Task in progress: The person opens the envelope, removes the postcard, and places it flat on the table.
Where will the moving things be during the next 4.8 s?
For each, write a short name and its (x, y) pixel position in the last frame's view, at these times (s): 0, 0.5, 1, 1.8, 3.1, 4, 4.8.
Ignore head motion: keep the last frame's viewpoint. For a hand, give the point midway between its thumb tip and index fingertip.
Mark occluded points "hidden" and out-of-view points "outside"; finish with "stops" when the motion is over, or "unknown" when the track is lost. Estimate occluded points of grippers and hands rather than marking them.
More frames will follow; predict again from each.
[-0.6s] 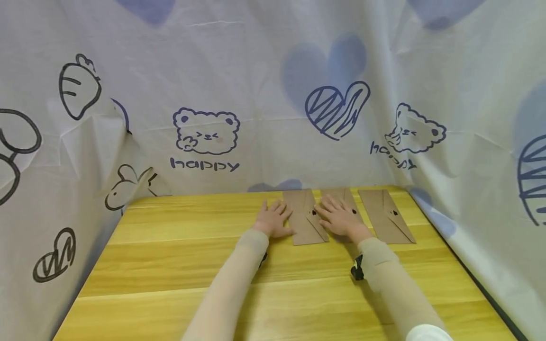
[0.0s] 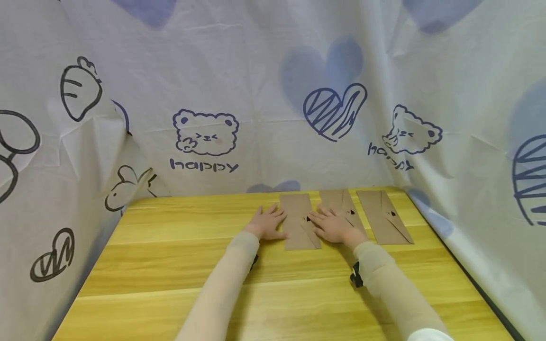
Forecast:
brown paper envelope: (299, 222) (287, 228) (272, 233) (238, 241) (193, 257) (167, 264) (154, 270)
right hand: (307, 218) (295, 227) (280, 232) (247, 238) (207, 257) (182, 265) (169, 270)

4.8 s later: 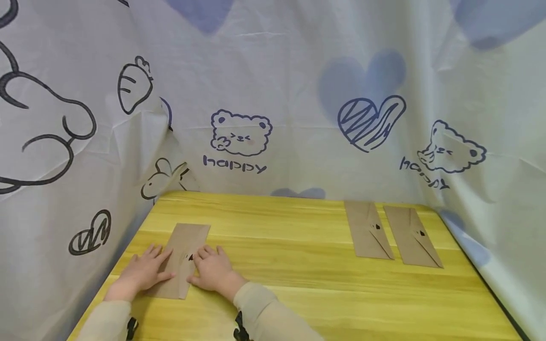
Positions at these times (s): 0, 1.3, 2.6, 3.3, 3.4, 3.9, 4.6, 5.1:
right hand: (193, 261) (185, 248) (201, 241) (211, 249) stops

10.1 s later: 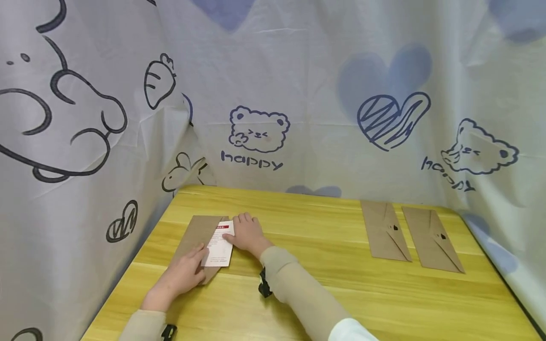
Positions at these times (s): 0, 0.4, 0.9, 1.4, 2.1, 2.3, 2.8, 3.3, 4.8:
white postcard with red header: (219, 244) (221, 245) (233, 242) (244, 243) (237, 250) stops
right hand: (230, 223) (233, 223) (245, 223) (255, 224) (251, 231) (249, 232) (252, 228) (284, 224) (387, 236)

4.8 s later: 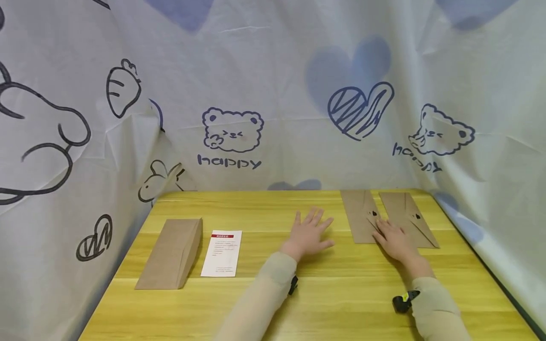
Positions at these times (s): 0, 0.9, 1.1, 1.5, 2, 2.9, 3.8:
brown paper envelope: (363, 216) (349, 226) (347, 228) (336, 232) (320, 238) (287, 245) (270, 246)
left hand: (329, 226) (343, 236) unknown
right hand: (367, 223) (355, 232) (351, 235) (341, 240) (326, 247) (293, 257) (272, 246)

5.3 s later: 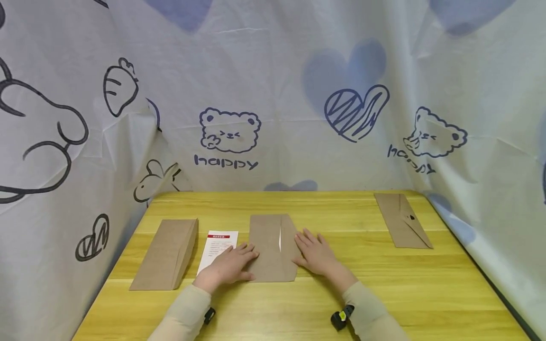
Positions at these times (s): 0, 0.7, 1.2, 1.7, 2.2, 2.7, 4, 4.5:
left hand: (256, 260) (258, 259) (278, 263) (280, 268) (282, 269) (280, 268) stops

